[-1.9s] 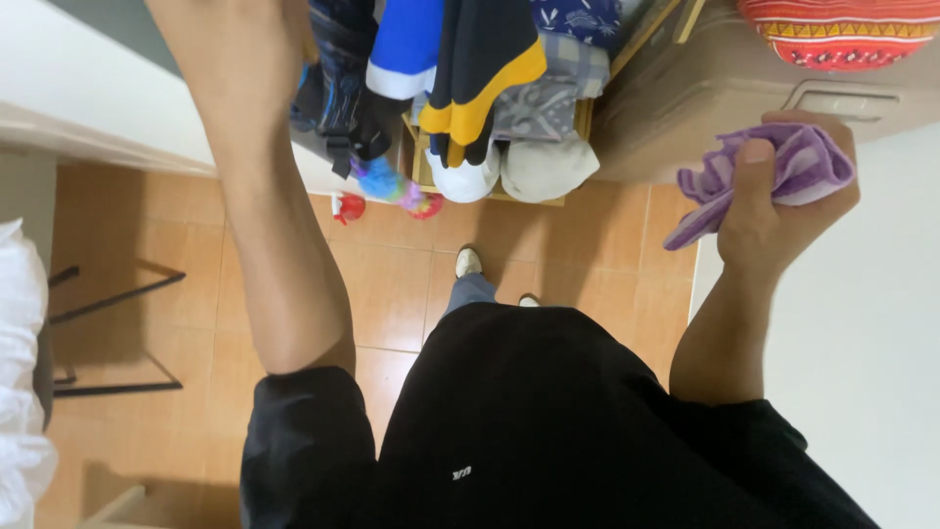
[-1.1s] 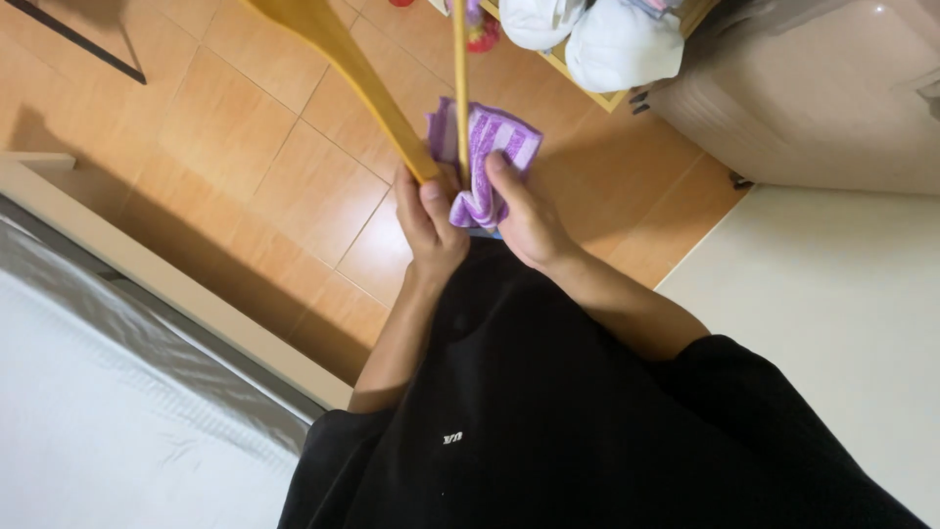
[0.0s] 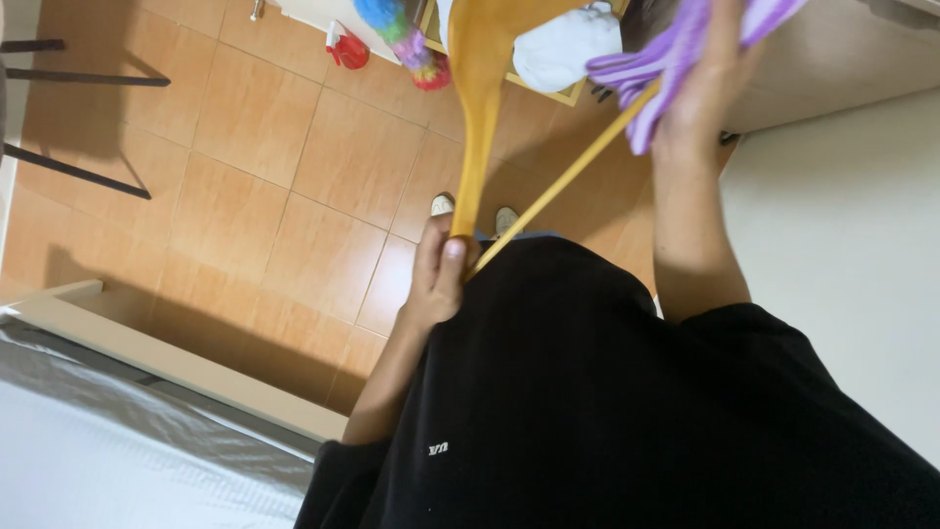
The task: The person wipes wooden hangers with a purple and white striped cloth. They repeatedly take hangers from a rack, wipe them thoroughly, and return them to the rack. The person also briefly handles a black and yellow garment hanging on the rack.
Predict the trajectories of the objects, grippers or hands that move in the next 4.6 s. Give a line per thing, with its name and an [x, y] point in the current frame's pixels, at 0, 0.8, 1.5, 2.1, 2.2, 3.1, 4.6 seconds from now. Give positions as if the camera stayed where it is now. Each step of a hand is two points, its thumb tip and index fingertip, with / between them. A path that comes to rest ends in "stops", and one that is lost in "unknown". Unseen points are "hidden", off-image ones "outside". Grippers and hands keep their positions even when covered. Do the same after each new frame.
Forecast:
purple and white striped cloth: [679, 59] [637, 91] [526, 172] [551, 181] [564, 186] [458, 205] [660, 78]
wooden hanger: [507, 59] [576, 115] [396, 86] [405, 109] [416, 113] [534, 164] [460, 183]
left hand: [457, 240]/[468, 227] [546, 219]/[537, 186] [221, 157]/[300, 177] [131, 185]/[190, 135] [100, 210]/[164, 154] [371, 275]/[430, 197] [187, 286]/[250, 237]
right hand: [732, 1]/outside [698, 38]/[653, 44] [515, 174]/[518, 151] [558, 159]/[550, 168] [573, 158]/[565, 161] [417, 247]/[418, 198] [711, 68]/[696, 42]

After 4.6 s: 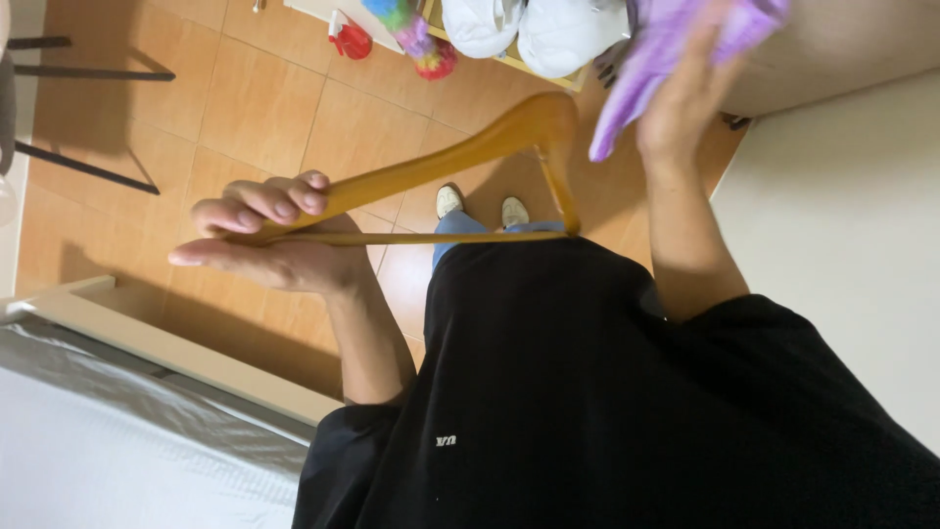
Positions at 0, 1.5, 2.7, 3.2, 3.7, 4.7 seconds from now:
purple and white striped cloth: [668, 51] [555, 140] hidden hidden outside [775, 52]
wooden hanger: [463, 165] [363, 22] hidden hidden hidden hidden
left hand: [189, 272]/[250, 223] [75, 77]/[130, 61] unknown
right hand: [722, 38]/[706, 11] [520, 147]/[529, 123] unknown

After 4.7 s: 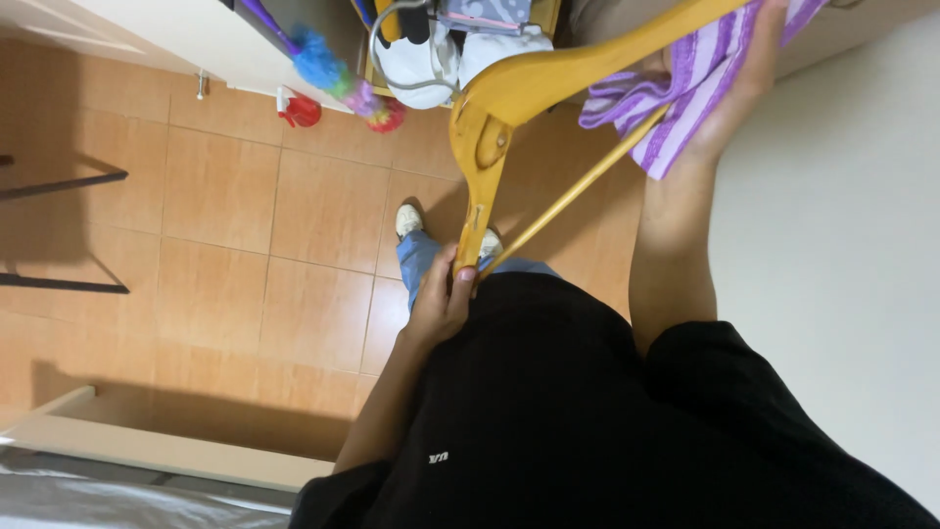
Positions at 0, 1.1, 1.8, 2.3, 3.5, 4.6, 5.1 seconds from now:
purple and white striped cloth: [690, 85] [629, 200] [665, 215] [515, 287] [204, 450] [375, 311] [374, 296]
wooden hanger: [529, 110] [639, 132] [671, 144] [439, 255] [257, 417] [298, 387] [281, 383]
left hand: [469, 267]/[465, 242] [507, 241]/[504, 214] [478, 253]/[462, 188] [108, 258]/[186, 281] [147, 506]/[184, 431] [26, 478]/[97, 467] [9, 509]/[80, 488]
right hand: [784, 11]/[717, 23] [689, 200]/[666, 127] [740, 199]/[660, 182] [509, 275]/[493, 255] [159, 488]/[206, 425] [372, 298]/[386, 289] [380, 295]/[371, 275]

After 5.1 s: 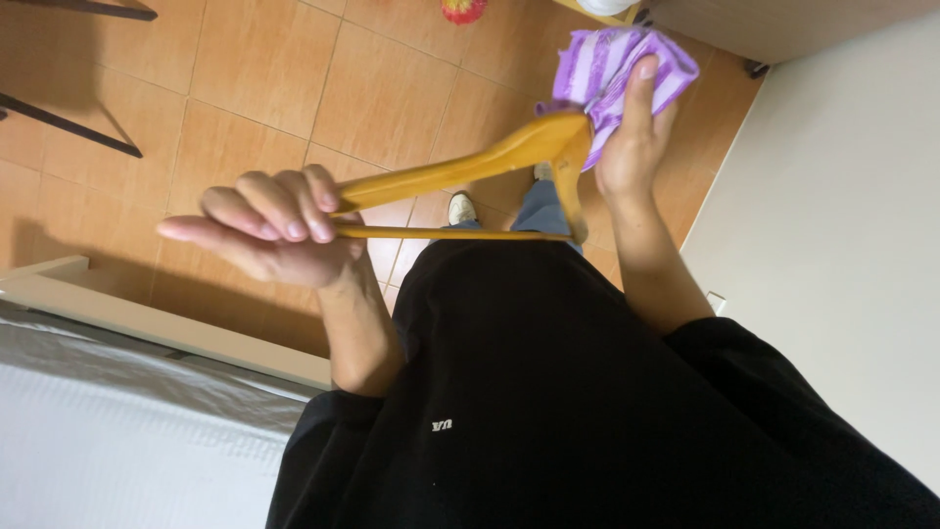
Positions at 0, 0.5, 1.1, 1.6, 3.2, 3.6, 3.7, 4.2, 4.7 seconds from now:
purple and white striped cloth: [614, 81] [555, 195] [492, 188] [535, 206] hidden outside outside outside outside
wooden hanger: [492, 165] [404, 131] [339, 76] [394, 26] hidden hidden hidden hidden hidden
left hand: [176, 241]/[261, 235] [57, 239]/[133, 234] [325, 133]/[374, 145] [356, 106]/[385, 110] outside outside outside outside outside
right hand: [639, 69]/[610, 58] [531, 218]/[525, 188] [472, 216]/[479, 160] [512, 220]/[514, 173] unknown

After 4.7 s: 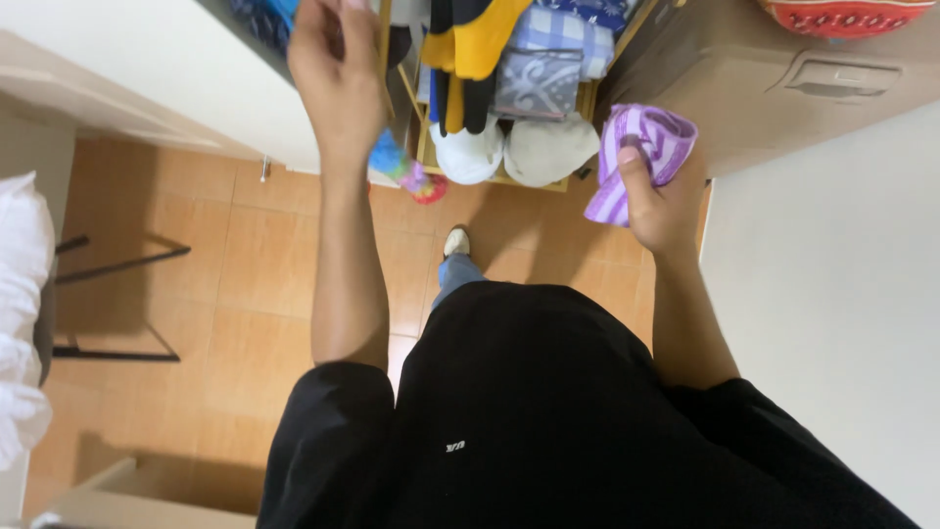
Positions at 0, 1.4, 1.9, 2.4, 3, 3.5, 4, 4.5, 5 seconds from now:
purple and white striped cloth: [640, 154] [470, 404] [499, 384] [604, 296] [631, 254] [665, 265] [697, 274] [686, 266] [676, 309]
wooden hanger with broken crossbar: [386, 51] [371, 430] [390, 403] [446, 309] [483, 281] [501, 284] [501, 302] [492, 295] [490, 321]
left hand: [354, 2]/[360, 27] [414, 516]/[393, 509] [427, 499]/[408, 497] [460, 444]/[440, 447] [506, 421]/[484, 415] [501, 440]/[475, 435] [489, 451]/[465, 445] [483, 442]/[458, 445] [468, 446]/[446, 452]
right hand: [629, 154]/[636, 127] [470, 384]/[459, 361] [513, 370]/[487, 341] [646, 264]/[615, 255] [667, 221]/[634, 222] unknown

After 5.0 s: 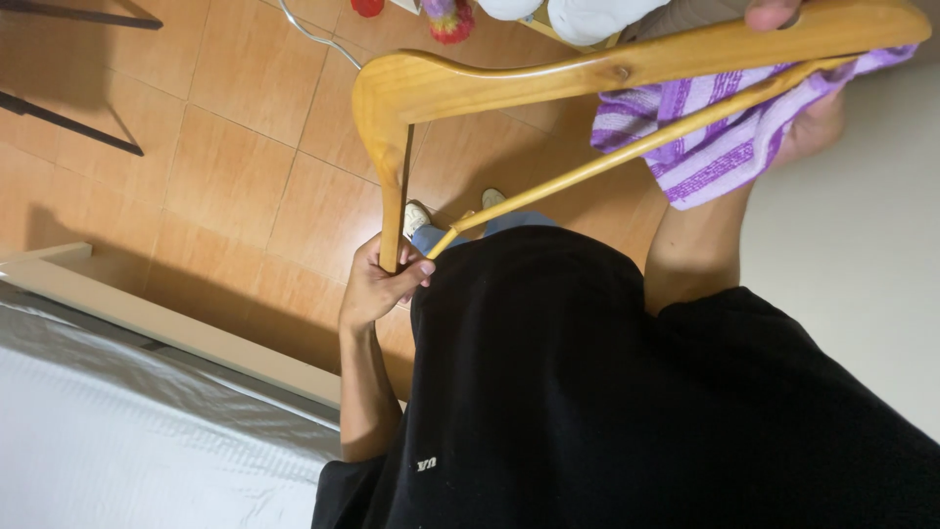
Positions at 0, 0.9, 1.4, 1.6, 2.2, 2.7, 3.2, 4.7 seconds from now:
purple and white striped cloth: [720, 132] [712, 136] [698, 116] [694, 107] [492, 136] [508, 107] [557, 87] [589, 92]
wooden hanger with broken crossbar: [492, 103] [484, 106] [478, 80] [481, 78] [426, 79] [477, 47] [518, 67] [377, 142]
left hand: [429, 263]/[404, 262] [430, 265]/[408, 267] [428, 268]/[403, 266] [428, 268]/[404, 266] [465, 164]/[454, 157] [473, 180]/[462, 169] [485, 195]/[479, 168] [115, 297]/[200, 296]
right hand: [840, 57]/[817, 4] [857, 63]/[829, 3] [786, 83]/[763, 23] [777, 72]/[748, 14] [497, 107]/[466, 85] [495, 124]/[511, 52] [569, 49]/[540, 5] [583, 66]/[583, 54]

